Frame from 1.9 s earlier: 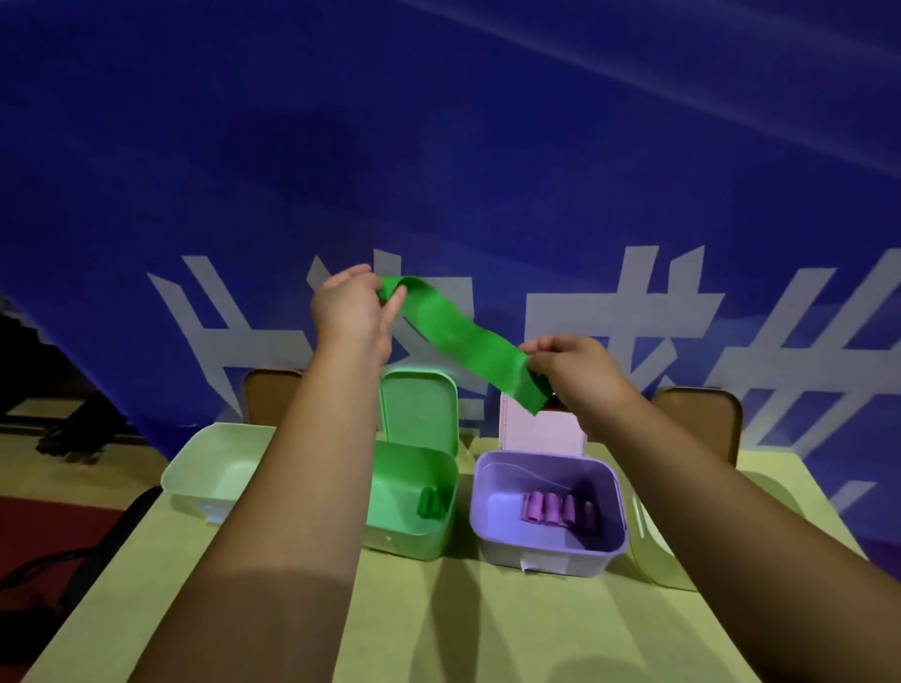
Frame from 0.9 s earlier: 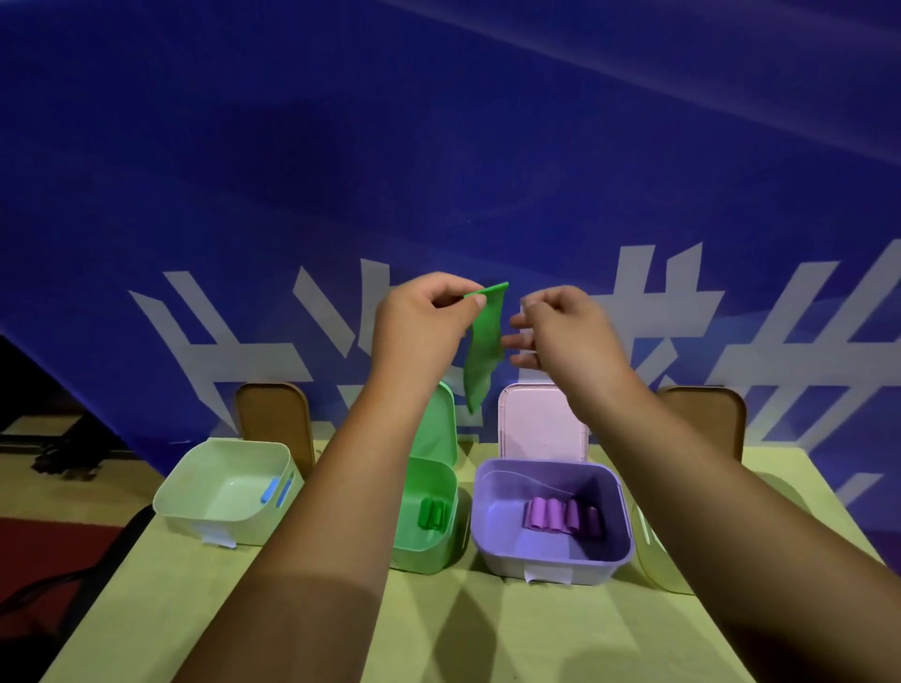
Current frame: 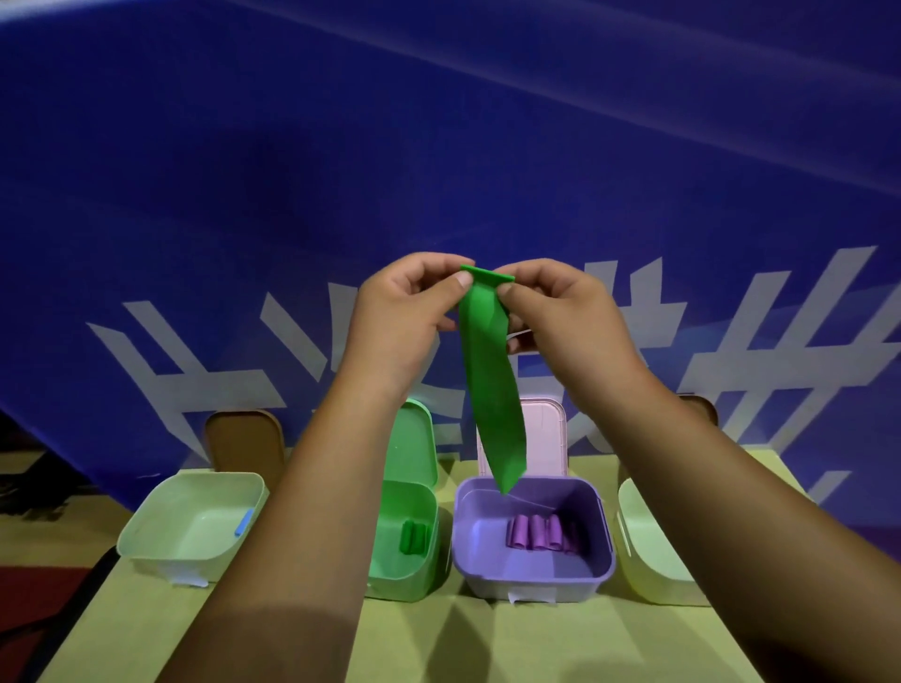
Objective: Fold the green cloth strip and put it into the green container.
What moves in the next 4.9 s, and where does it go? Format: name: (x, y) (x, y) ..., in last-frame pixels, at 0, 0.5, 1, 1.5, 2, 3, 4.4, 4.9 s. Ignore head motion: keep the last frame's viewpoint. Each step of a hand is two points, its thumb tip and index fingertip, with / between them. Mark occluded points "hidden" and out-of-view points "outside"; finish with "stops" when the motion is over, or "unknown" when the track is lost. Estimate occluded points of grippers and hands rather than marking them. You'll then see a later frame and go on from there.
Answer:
green cloth strip: (491, 373) (489, 372) (491, 390) (488, 390) (490, 388) (487, 368) (482, 417) (441, 400)
left hand: (460, 282)/(468, 269) (482, 268)/(481, 274) (480, 293)/(483, 292) (479, 306)/(480, 283) (478, 310)/(475, 278) (479, 298)/(469, 272) (467, 346)/(463, 327) (400, 326)/(405, 315)
right hand: (508, 290)/(493, 284) (507, 285)/(495, 287) (505, 293)/(496, 307) (501, 304)/(492, 299) (500, 298)/(491, 294) (508, 282)/(503, 277) (496, 342)/(496, 323) (431, 328)/(433, 300)

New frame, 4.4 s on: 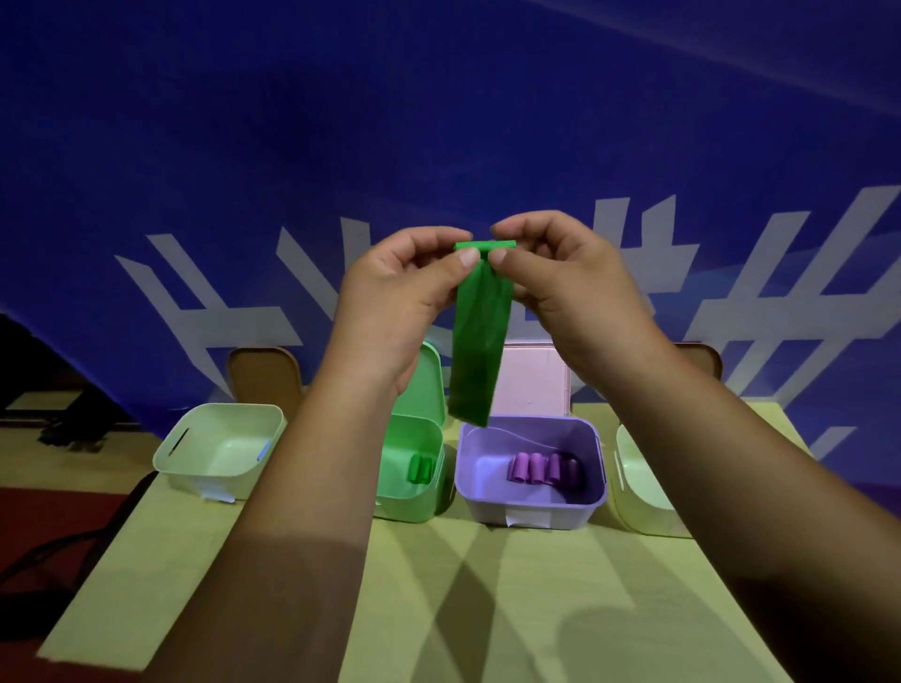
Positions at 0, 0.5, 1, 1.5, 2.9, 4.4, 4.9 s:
green cloth strip: (480, 331) (442, 313) (409, 286) (395, 269) (396, 269) (403, 263) (412, 266)
left hand: (468, 263)/(465, 245) (405, 241)/(410, 233) (377, 213)/(381, 203) (379, 202)/(383, 184) (371, 205)/(379, 213) (387, 215)/(399, 216) (392, 224)/(401, 225)
right hand: (495, 258)/(497, 240) (433, 243)/(436, 216) (403, 208)/(407, 187) (403, 189)/(408, 173) (405, 211)/(408, 191) (413, 223)/(420, 206) (426, 224)/(428, 211)

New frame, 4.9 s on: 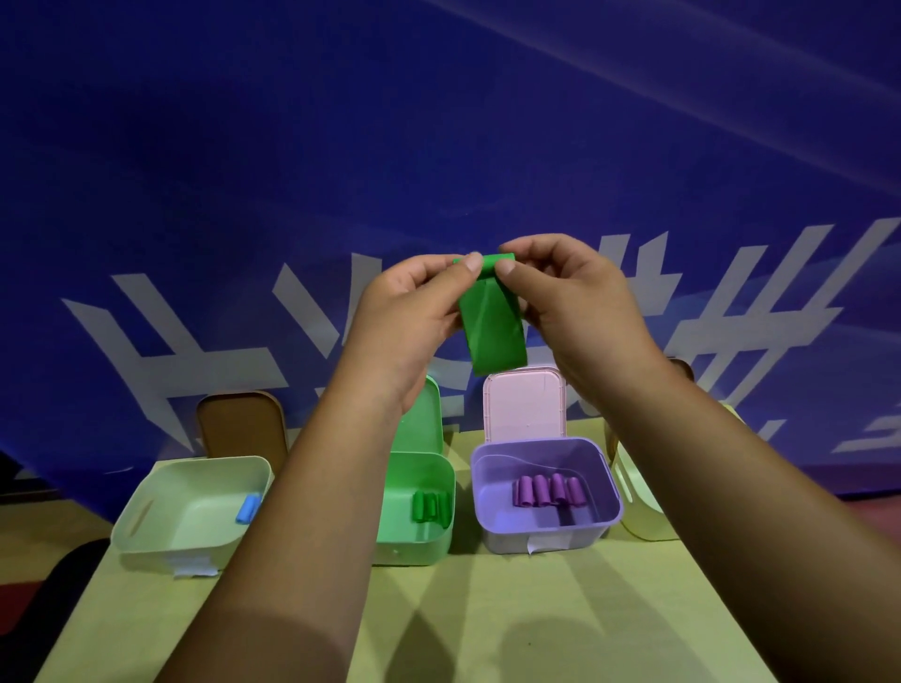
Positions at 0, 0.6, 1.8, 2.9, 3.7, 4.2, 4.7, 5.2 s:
green cloth strip: (491, 310) (501, 301) (475, 287) (449, 297) (406, 343) (413, 452) (405, 495) (408, 496)
left hand: (472, 270)/(476, 269) (481, 281)/(474, 261) (463, 273)/(461, 249) (452, 304)/(445, 284) (414, 353)/(410, 336) (409, 454)/(399, 449) (407, 500)/(398, 497) (409, 502)/(405, 500)
right hand: (510, 269)/(508, 256) (516, 269)/(512, 260) (498, 261)/(490, 259) (463, 314)/(478, 287) (412, 370)/(428, 337) (427, 462)/(431, 447) (442, 441)/(437, 444) (440, 437)/(436, 442)

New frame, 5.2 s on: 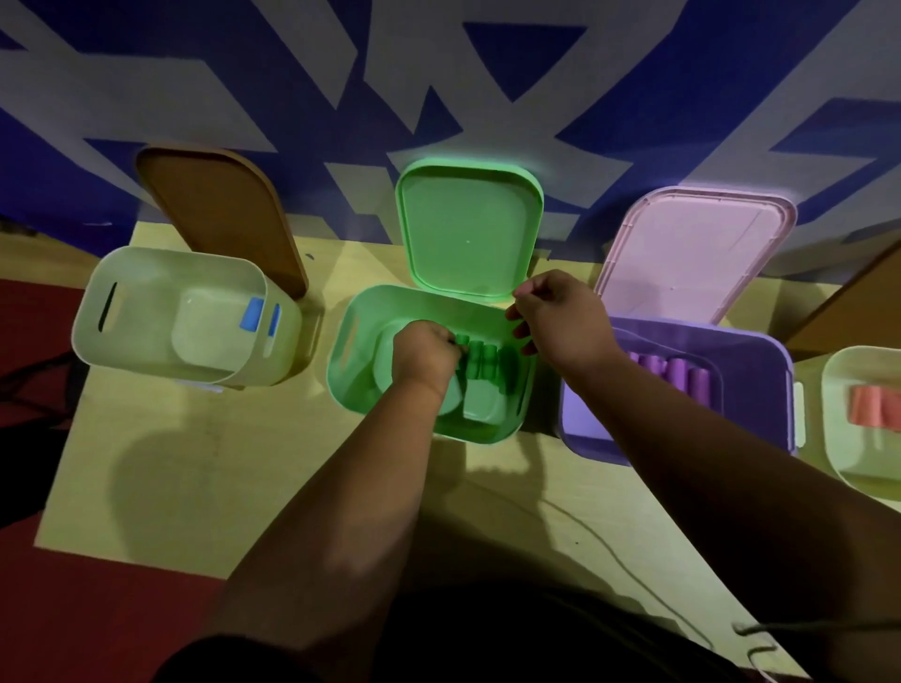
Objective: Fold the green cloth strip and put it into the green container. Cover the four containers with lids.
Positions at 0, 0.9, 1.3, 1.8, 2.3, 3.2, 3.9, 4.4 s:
green cloth strip: (462, 352) (458, 357) (473, 390) (473, 390) hidden hidden hidden hidden
green plastic lid: (469, 230) (472, 234) (454, 229) (466, 285) (471, 305) (415, 364) (413, 370) (413, 374)
left hand: (461, 352)/(456, 349) (458, 325)/(442, 347) (446, 267)/(456, 273) (429, 246)/(419, 268) (343, 343)/(366, 322) (337, 353)/(344, 351) (347, 368)/(339, 330) (351, 371)/(353, 292)
right hand: (529, 293)/(520, 298) (535, 245)/(547, 235) (520, 242)/(520, 228) (498, 289)/(496, 274) (544, 311)/(585, 261) (476, 373)/(524, 348) (466, 364)/(526, 319) (420, 366)/(484, 304)

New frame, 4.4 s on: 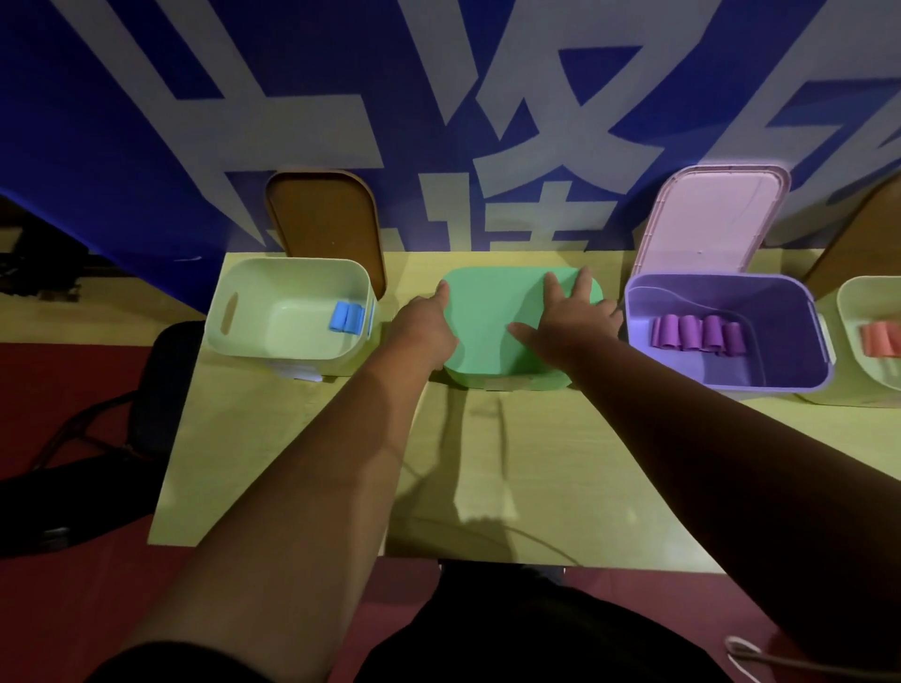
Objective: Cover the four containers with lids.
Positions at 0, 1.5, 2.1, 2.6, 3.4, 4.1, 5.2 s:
brown plastic lid: (327, 225) (261, 229) (282, 298) (285, 309) (285, 304) (275, 306) (384, 314)
left hand: (447, 339)/(442, 274) (258, 232)/(266, 233) (207, 313)/(214, 316) (219, 309)/(208, 317) (242, 307)/(211, 263) (291, 286)/(274, 272) (756, 196)/(728, 172)
right hand: (508, 325)/(552, 273) (272, 239)/(265, 234) (335, 288)/(365, 270) (336, 291)/(356, 267) (347, 269)/(362, 270) (368, 273)/(380, 286) (817, 230)/(802, 234)

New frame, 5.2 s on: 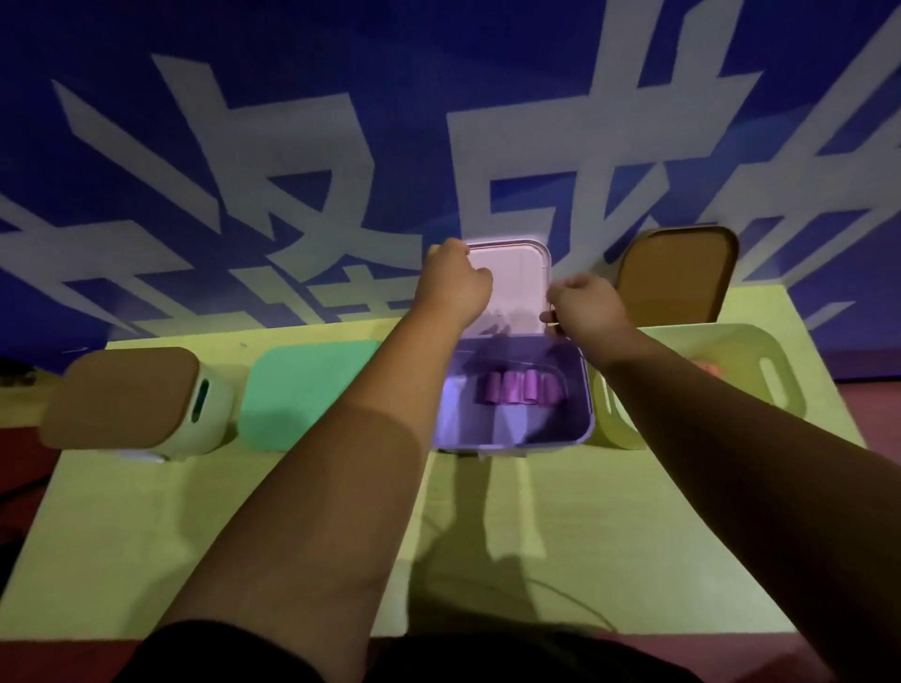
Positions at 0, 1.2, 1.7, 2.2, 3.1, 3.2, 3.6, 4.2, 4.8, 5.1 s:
pink plastic lid: (504, 287) (491, 321) (499, 378) (502, 388) (502, 389) (505, 388) (485, 388) stops
brown plastic lid: (676, 276) (676, 276) (676, 276) (676, 276) (676, 276) (676, 276) (676, 276) (694, 274) (684, 286) (667, 297)
left hand: (478, 275)/(466, 253) (422, 337)/(430, 329) (428, 378)/(411, 390) (461, 398)/(423, 397) (498, 428)/(427, 372) (494, 424)/(447, 370) (614, 354)/(597, 344) (699, 288)/(684, 279) (703, 270)/(667, 277) (666, 287)/(642, 284)
right hand: (553, 297)/(546, 300) (552, 308)/(574, 299) (553, 352)/(581, 337) (538, 371)/(585, 341) (539, 390)/(586, 349) (550, 385)/(584, 348) (674, 343)/(675, 358) (770, 280)/(759, 283) (727, 265)/(719, 267) (731, 292)/(717, 292)

